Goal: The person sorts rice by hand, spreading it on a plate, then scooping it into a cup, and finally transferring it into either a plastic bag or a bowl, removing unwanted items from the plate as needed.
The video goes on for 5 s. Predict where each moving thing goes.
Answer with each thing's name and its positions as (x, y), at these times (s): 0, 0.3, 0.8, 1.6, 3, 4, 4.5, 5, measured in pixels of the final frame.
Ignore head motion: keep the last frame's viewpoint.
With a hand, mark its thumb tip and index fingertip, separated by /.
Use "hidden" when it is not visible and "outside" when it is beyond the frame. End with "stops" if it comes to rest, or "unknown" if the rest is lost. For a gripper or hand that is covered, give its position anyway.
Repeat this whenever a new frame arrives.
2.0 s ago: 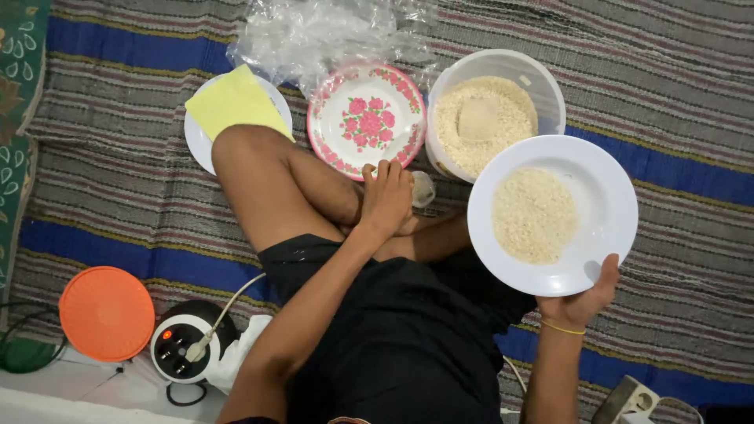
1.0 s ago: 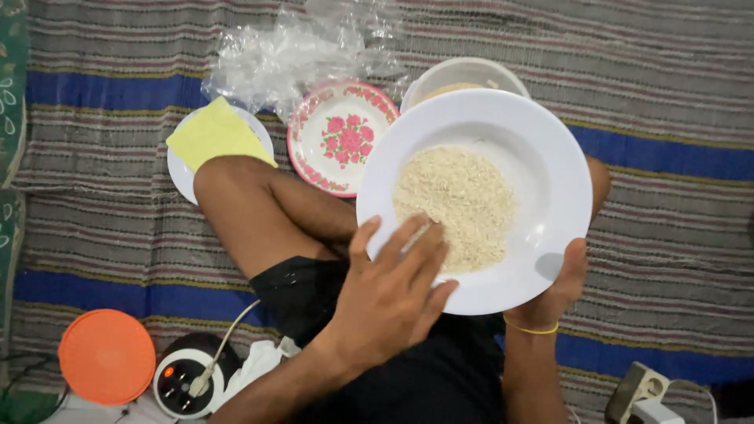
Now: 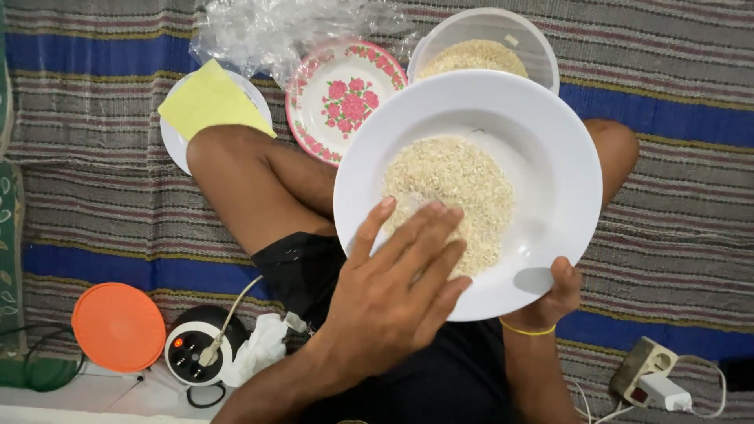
white deep plate: (468, 194) (458, 203) (448, 207) (450, 208) (465, 202) (453, 204) (445, 210) (444, 203)
small pile of rice grains: (451, 200) (442, 204) (431, 206) (448, 215) (452, 210) (447, 213) (441, 218) (439, 212)
left hand: (465, 280)/(461, 241) (468, 279)/(464, 238) (492, 313)/(487, 255) (462, 274)/(447, 212) (434, 269)/(425, 230) (445, 281)/(436, 242) (428, 268)/(419, 230) (435, 271)/(416, 208)
right hand: (560, 273)/(541, 221) (549, 280)/(532, 217) (537, 279)/(520, 218) (534, 278)/(516, 215) (537, 274)/(521, 216) (525, 266)/(509, 202) (518, 264)/(502, 207) (517, 257)/(497, 211)

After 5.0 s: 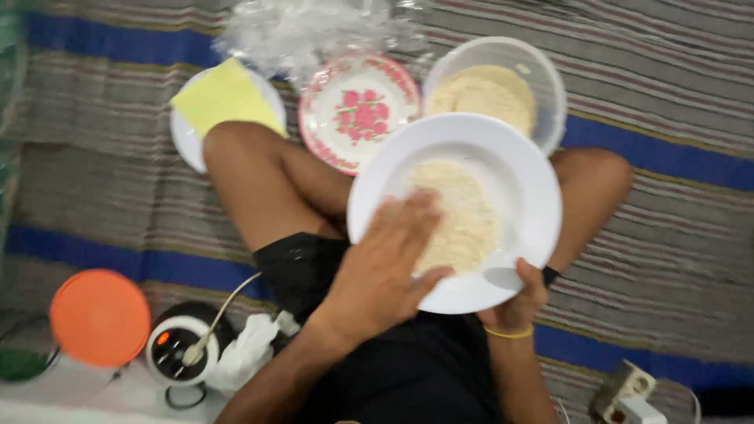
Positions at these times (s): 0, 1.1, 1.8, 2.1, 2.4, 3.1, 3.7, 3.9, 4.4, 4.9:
white deep plate: (454, 212) (454, 219) (457, 219) (458, 221) (458, 220) (459, 231) (456, 237) (467, 238) (496, 237) (503, 228)
small pile of rice grains: (452, 218) (457, 225) (460, 226) (464, 228) (468, 232) (471, 258) (458, 263) (473, 266) (490, 262) (487, 254)
left hand: (449, 271)/(437, 210) (453, 281)/(452, 235) (461, 279)/(456, 237) (459, 274)/(456, 231) (468, 280)/(465, 215) (472, 295)/(476, 220) (469, 312)/(478, 249) (467, 304)/(473, 246) (458, 294)/(457, 254) (449, 275)/(454, 254)
right hand: (521, 268)/(503, 224) (525, 280)/(507, 223) (528, 281)/(507, 227) (530, 284)/(508, 226) (528, 283)/(510, 224) (524, 284)/(512, 230) (522, 279)/(507, 227) (529, 283)/(519, 223) (501, 303)/(529, 290) (552, 280)/(544, 220)

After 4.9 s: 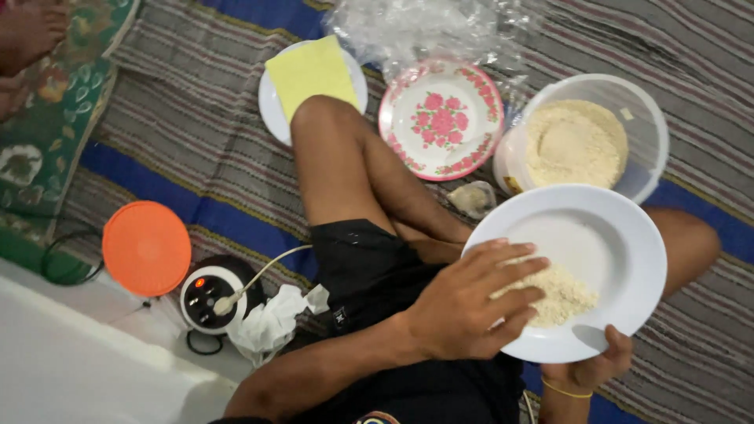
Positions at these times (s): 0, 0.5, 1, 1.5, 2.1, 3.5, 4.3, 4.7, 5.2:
white deep plate: (563, 272) (695, 260) outside outside outside outside outside outside outside
small pile of rice grains: (554, 296) (643, 277) (752, 274) (751, 250) outside outside (702, 144) (704, 144) (701, 165)
small clear plastic cup: (563, 141) (563, 141) (582, 158) (600, 170) (677, 195) outside stops
left hand: (527, 309)/(538, 290) (492, 216)/(495, 182) (568, 155)/(585, 140) (562, 171)/(604, 140) (619, 210)/(621, 155) (610, 193)/(596, 166) (640, 164)/(626, 137) (618, 169)/(623, 144) (621, 172)/(615, 137)
right hand: (610, 336)/(608, 274) (714, 348)/(735, 278) outside outside outside (732, 237)/outside (675, 220)/(678, 188) outside/(750, 171) outside

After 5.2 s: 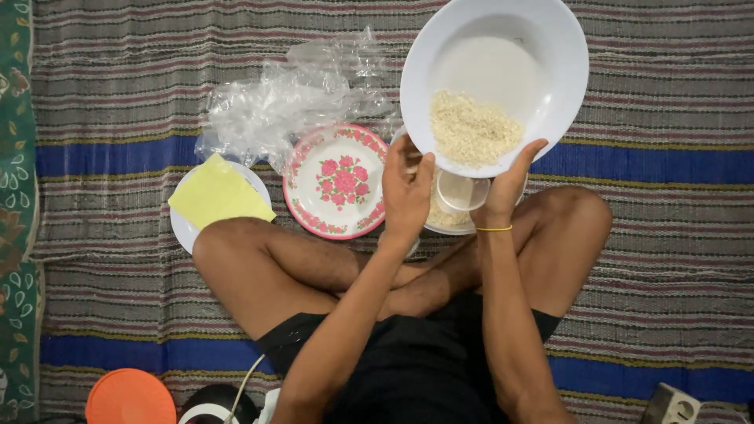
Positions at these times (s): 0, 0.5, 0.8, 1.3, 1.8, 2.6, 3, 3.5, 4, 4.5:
white deep plate: (495, 82) (501, 83) (504, 84) (490, 94) (492, 101) stops
small pile of rice grains: (474, 128) (480, 127) (481, 124) (477, 138) (476, 146) (478, 145) (479, 146) (479, 150) stops
left hand: (428, 154)/(417, 134) (486, 205)/(463, 143) (501, 216)/(493, 161) (476, 189)/(461, 143) (477, 219)/(458, 166) (466, 183)/(445, 134) (490, 230)/(470, 171) (496, 236)/(485, 180) (485, 233)/(465, 173) (478, 190)/(448, 138)
right hand: (546, 141)/(520, 121) (545, 154)/(523, 123) (543, 157)/(520, 125) (539, 150)/(523, 128) (549, 143)/(539, 140) (541, 161)/(539, 139) (546, 148)/(537, 137) (542, 174)/(516, 138) (549, 149)/(540, 139) (543, 157)/(532, 134)

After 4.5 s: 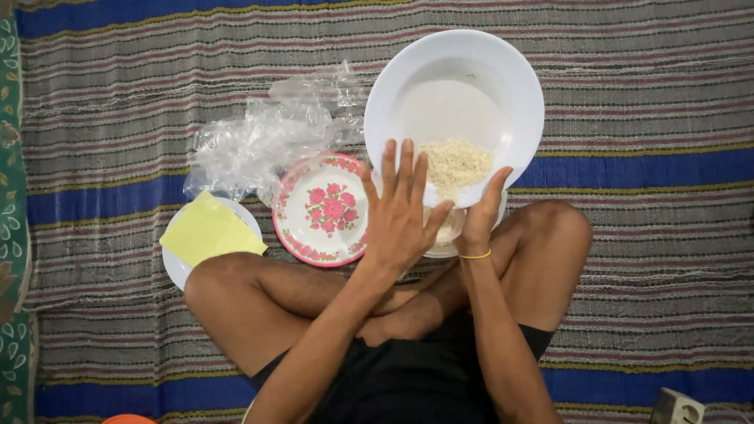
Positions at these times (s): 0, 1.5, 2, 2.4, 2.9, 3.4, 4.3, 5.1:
left hand: (452, 203)/(421, 155) (486, 236)/(473, 187) (453, 197)/(428, 153) (471, 236)/(453, 189) (457, 226)/(437, 172) (461, 209)/(439, 161) (458, 230)/(442, 180) (477, 242)/(468, 191)
right hand: (508, 168)/(500, 147) (499, 173)/(479, 162) (499, 162)/(494, 148) (502, 158)/(494, 142) (497, 151)/(494, 139) (496, 170)/(472, 148) (495, 159)/(499, 144) (487, 163)/(492, 146)

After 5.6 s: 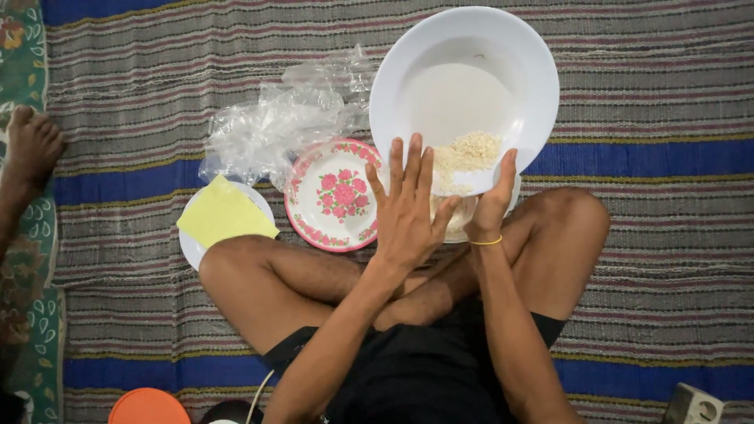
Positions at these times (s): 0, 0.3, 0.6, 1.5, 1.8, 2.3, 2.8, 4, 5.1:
small pile of rice grains: (468, 154) (468, 150) (465, 150) (469, 149) (477, 152) (471, 154) (476, 156) (469, 151) (452, 164)
left hand: (458, 196)/(429, 147) (486, 232)/(468, 178) (485, 231)/(470, 178) (487, 230)/(477, 178) (479, 219)/(459, 166) (491, 238)/(480, 186) (465, 190)/(441, 146) (485, 209)/(470, 168) (492, 222)/(488, 177)
right hand: (517, 158)/(493, 131) (514, 141)/(514, 129) (514, 150)/(515, 141) (517, 144)/(494, 130) (513, 142)/(520, 127) (519, 139)/(506, 127) (516, 154)/(520, 135) (495, 140)/(491, 116) (512, 146)/(513, 126)

